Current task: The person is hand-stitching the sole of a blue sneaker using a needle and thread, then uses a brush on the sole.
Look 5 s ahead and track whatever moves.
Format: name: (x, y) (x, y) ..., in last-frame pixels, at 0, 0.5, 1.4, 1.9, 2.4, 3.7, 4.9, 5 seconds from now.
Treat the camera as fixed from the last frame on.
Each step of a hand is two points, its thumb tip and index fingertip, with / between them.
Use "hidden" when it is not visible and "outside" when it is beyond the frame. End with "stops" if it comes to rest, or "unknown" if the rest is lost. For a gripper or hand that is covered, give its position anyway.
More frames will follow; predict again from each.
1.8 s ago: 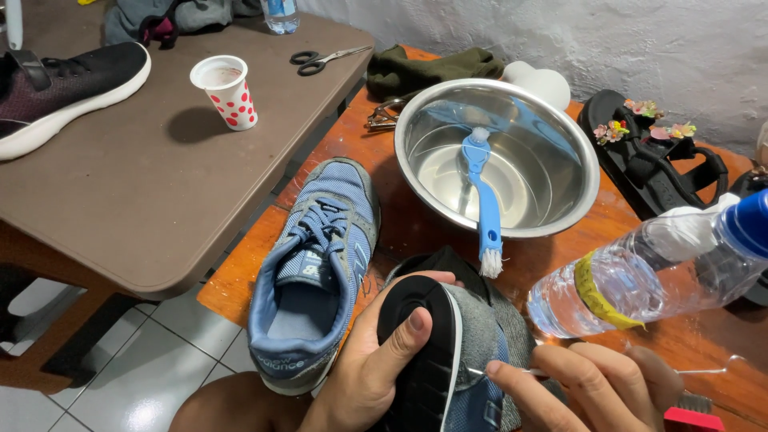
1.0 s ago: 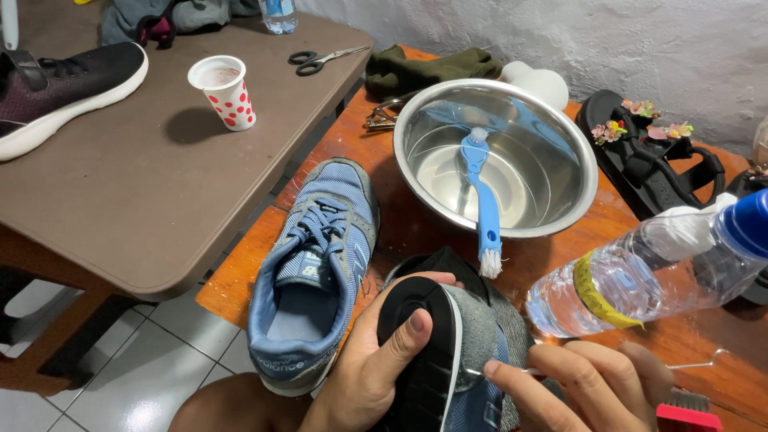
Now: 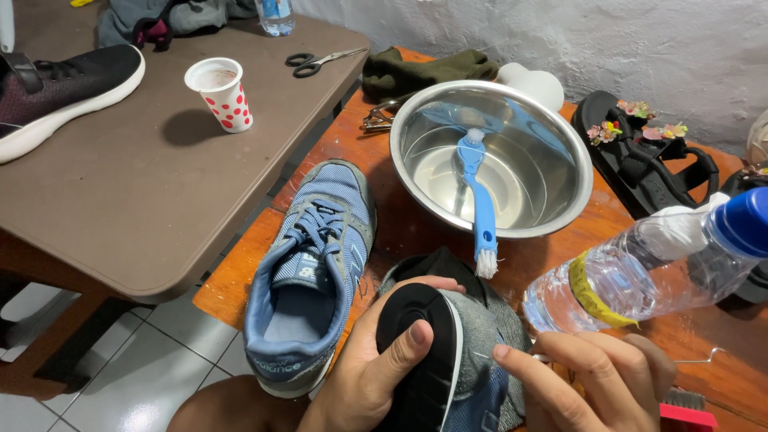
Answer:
thin hooked metal pick: (540, 358) (526, 381) stops
left hand: (429, 323)/(457, 291) (426, 323)/(455, 290) (421, 314)/(452, 286) stops
right hand: (530, 357)/(497, 346) (522, 374)/(487, 379) (513, 378)/(481, 382) (505, 388)/(484, 386) (513, 389)/(485, 390) (513, 385)/(486, 382) (508, 380)/(484, 381) (509, 380)/(484, 380)

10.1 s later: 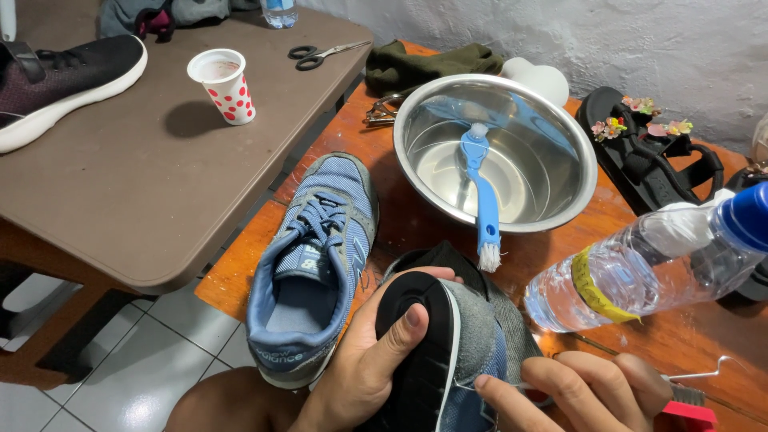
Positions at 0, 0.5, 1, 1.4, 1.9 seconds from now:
right hand: (506, 377)/(482, 380) (515, 378)/(486, 377) (512, 378)/(485, 376) (508, 377)/(486, 373) (517, 371)/(486, 365)

